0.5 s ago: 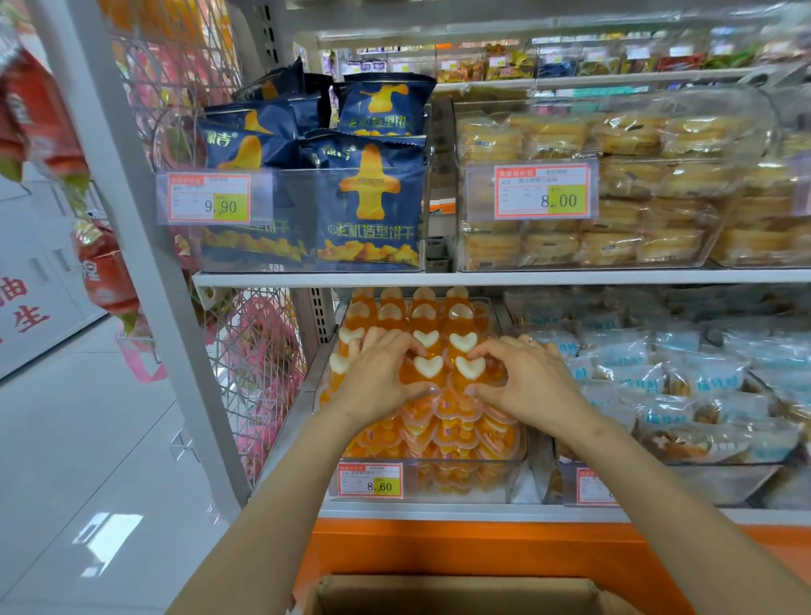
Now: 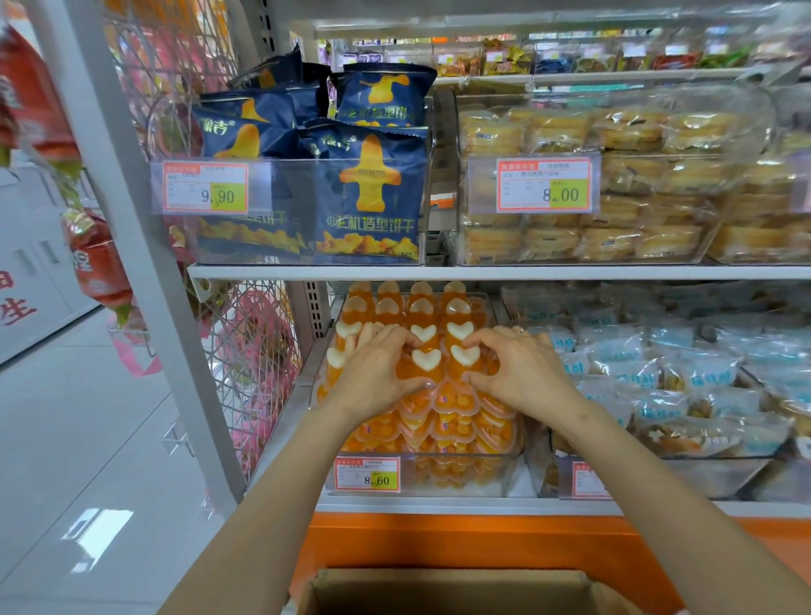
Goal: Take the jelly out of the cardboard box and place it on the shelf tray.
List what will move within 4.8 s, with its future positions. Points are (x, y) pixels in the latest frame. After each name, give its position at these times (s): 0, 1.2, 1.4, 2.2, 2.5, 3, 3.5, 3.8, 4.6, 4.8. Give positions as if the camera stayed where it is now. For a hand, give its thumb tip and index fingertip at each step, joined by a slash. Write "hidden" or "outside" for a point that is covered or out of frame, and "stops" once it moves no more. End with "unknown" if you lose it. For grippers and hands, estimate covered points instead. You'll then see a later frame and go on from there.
left hand: (437, 377)/(422, 338) (366, 383)/(357, 341) (349, 377)/(352, 339) (344, 382)/(338, 340) (350, 380)/(338, 332) (391, 370)/(382, 336) (350, 340)/(335, 305) (326, 359)/(318, 348) (414, 425)/(405, 406) (412, 423)/(404, 408)
right hand: (459, 368)/(461, 334) (449, 337)/(452, 318) (448, 333)/(453, 315) (458, 375)/(461, 339) (460, 371)/(462, 341) (417, 370)/(424, 337) (487, 356)/(492, 330) (534, 382)/(534, 360) (490, 422)/(484, 406) (490, 428)/(483, 405)

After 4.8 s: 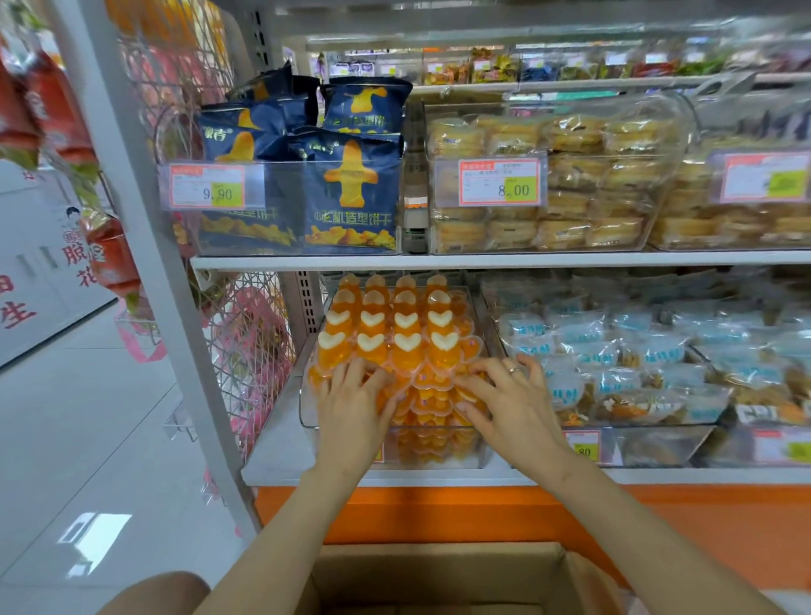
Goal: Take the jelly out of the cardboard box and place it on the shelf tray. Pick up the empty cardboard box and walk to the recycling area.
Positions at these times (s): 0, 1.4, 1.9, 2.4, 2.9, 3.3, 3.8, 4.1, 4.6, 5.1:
open brown cardboard box: (437, 583) outside outside outside outside outside outside outside outside outside
left hand: (394, 400)/(387, 386) outside outside outside outside outside outside outside unknown
right hand: (462, 401)/(458, 382) outside/(565, 591) outside/(531, 588) outside/(501, 588) outside/(372, 587) outside/(238, 594) (65, 578)/(50, 527) outside outside outside

